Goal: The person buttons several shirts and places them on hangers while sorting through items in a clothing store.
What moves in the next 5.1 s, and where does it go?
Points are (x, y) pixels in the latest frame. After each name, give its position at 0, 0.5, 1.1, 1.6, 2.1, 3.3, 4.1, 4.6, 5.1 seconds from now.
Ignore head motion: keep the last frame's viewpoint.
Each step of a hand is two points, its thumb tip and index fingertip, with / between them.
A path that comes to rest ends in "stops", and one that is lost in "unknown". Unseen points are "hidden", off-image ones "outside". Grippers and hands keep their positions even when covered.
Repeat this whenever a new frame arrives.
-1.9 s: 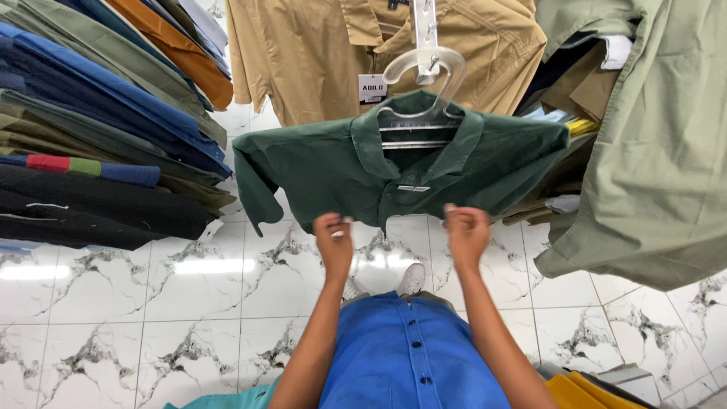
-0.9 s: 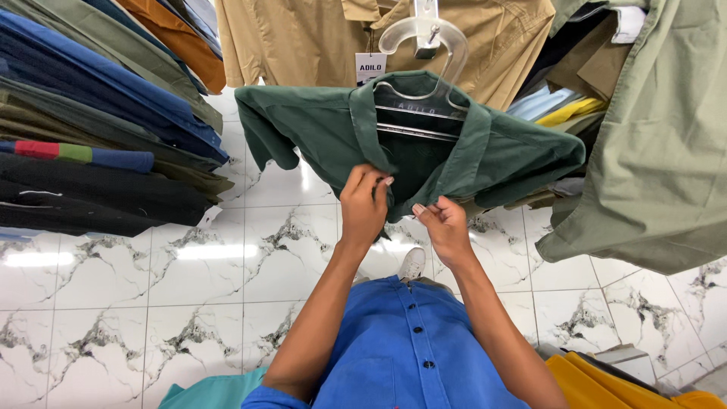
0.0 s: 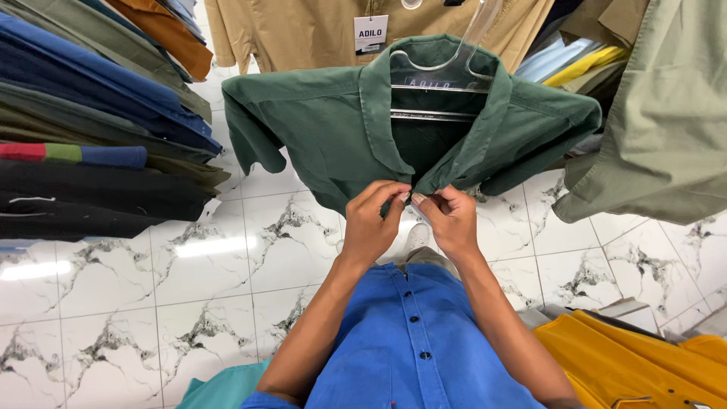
left hand: (402, 189)/(409, 186) (399, 194)/(405, 191) (422, 211)/(415, 194) (430, 204)/(422, 191) (424, 199)/(426, 193) (422, 200)/(420, 185) (415, 193)/(418, 186) (414, 191)/(414, 184) (430, 196)/(427, 180)
right hand: (416, 201)/(416, 193) (415, 206)/(418, 201) (423, 201)/(432, 206) (430, 202)/(434, 202) (437, 201)/(438, 197) (437, 194)/(435, 189) (434, 191)/(434, 189) (434, 192)/(435, 189) (436, 191)/(440, 185)

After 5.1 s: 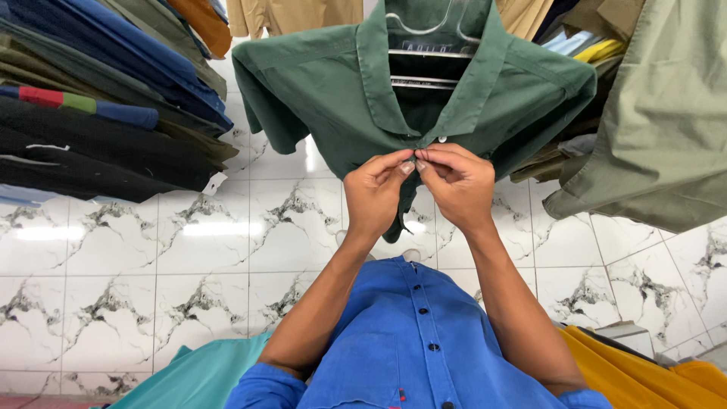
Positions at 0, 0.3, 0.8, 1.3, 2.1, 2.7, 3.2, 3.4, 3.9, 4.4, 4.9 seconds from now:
left hand: (411, 167)/(409, 150) (408, 163)/(408, 150) (402, 163)/(400, 162) (404, 169)/(395, 154) (388, 141)/(416, 112) (395, 134)/(401, 139) (415, 138)/(412, 132) (412, 141)/(411, 126) (411, 143)/(415, 132) (415, 143)/(417, 129) (433, 144)/(422, 122)
right hand: (418, 163)/(421, 156) (419, 163)/(422, 152) (410, 171)/(417, 159) (421, 166)/(427, 153) (442, 155)/(442, 156) (430, 162)/(447, 153) (420, 160)/(439, 152) (422, 155)/(441, 149) (421, 156)/(438, 149) (424, 150)/(443, 127) (426, 142)/(444, 117)

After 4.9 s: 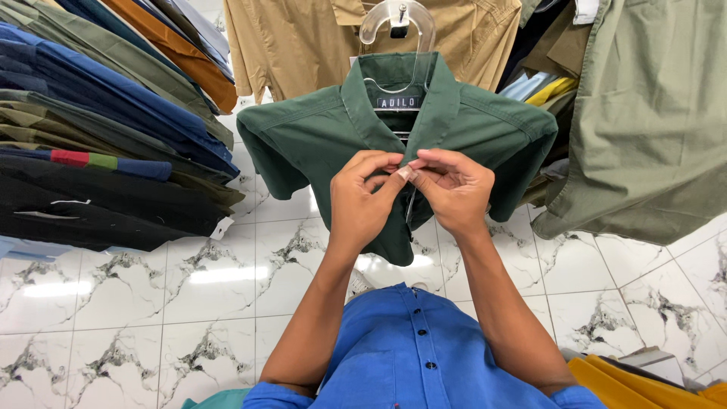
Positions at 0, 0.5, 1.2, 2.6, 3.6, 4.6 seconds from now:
left hand: (413, 174)/(403, 156) (400, 161)/(401, 151) (403, 160)/(404, 151) (394, 170)/(396, 161) (395, 173)/(399, 168) (395, 174)/(401, 183)
right hand: (409, 173)/(423, 151) (413, 165)/(433, 136) (409, 168)/(434, 131) (451, 150)/(451, 137) (445, 161)/(447, 147) (411, 177)/(411, 175)

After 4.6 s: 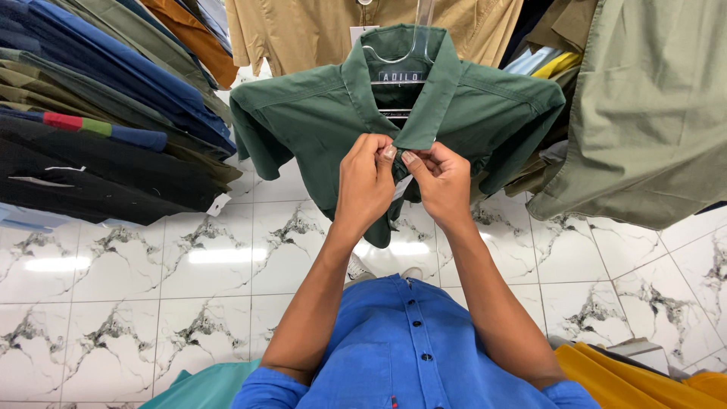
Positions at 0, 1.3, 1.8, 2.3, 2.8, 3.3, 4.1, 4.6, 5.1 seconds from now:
dark green shirt on a clear hanger: (395, 134) (389, 134) (392, 133) (394, 127) (390, 125) (387, 119) (380, 111) (371, 119) (362, 121)
left hand: (388, 144)/(393, 154) (386, 143)/(379, 142) (394, 144)/(388, 149) (390, 139)/(390, 145) (386, 134)/(389, 139) (334, 101)/(315, 84) (243, 99)/(232, 109) (220, 140)/(217, 143) (250, 73)/(232, 47)
right hand: (404, 150)/(404, 148) (402, 147)/(402, 142) (396, 154)/(401, 141) (401, 169)/(405, 136) (405, 184)/(403, 135) (406, 173)/(413, 141) (505, 78)/(525, 82) (523, 130)/(533, 98) (400, 69)/(420, 57)

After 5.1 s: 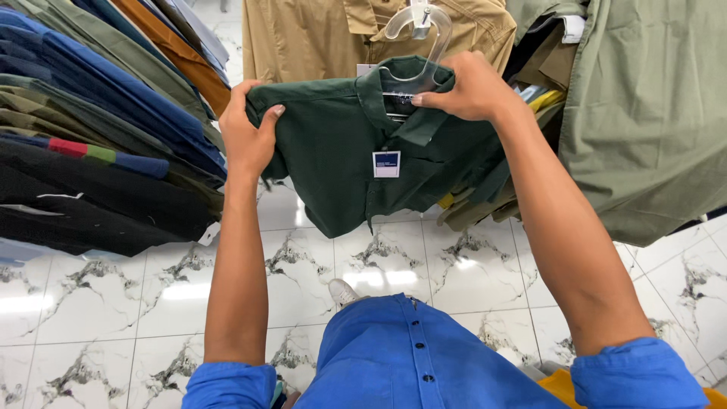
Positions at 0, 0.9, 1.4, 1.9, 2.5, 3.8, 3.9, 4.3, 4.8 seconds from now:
dark green shirt on a clear hanger: (381, 150) (391, 223) (383, 220) (371, 261) (350, 239) (394, 128) (390, 120) (380, 89) (387, 96)
left hand: (279, 106)/(264, 82) (288, 219)/(278, 206) (299, 219)/(290, 203) (325, 240)/(317, 197) (299, 227)/(302, 227) (358, 60)/(349, 44) (354, 41)/(347, 25) (347, 2)/outside (319, 36)/(298, 24)
right hand: (417, 104)/(433, 94) (430, 212)/(459, 223) (427, 199)/(448, 225) (377, 250)/(409, 265) (416, 238)/(424, 207) (467, 57)/(484, 54) (462, 44)/(479, 36) outside (474, 32)/(496, 19)

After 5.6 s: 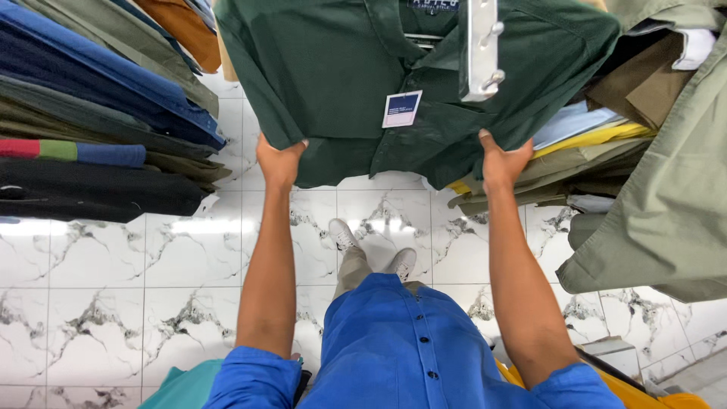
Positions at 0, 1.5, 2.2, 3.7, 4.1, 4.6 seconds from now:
dark green shirt on a clear hanger: (398, 97) (391, 76) stops
light olive green shirt: (676, 159) (676, 159) (676, 159) outside outside outside
left hand: (308, 141)/(285, 123) (330, 275)/(328, 267) (444, 276)/(431, 286) outside outside outside
right hand: (483, 128)/(510, 119) (439, 263)/(436, 267) (536, 280)/(529, 273) outside outside outside

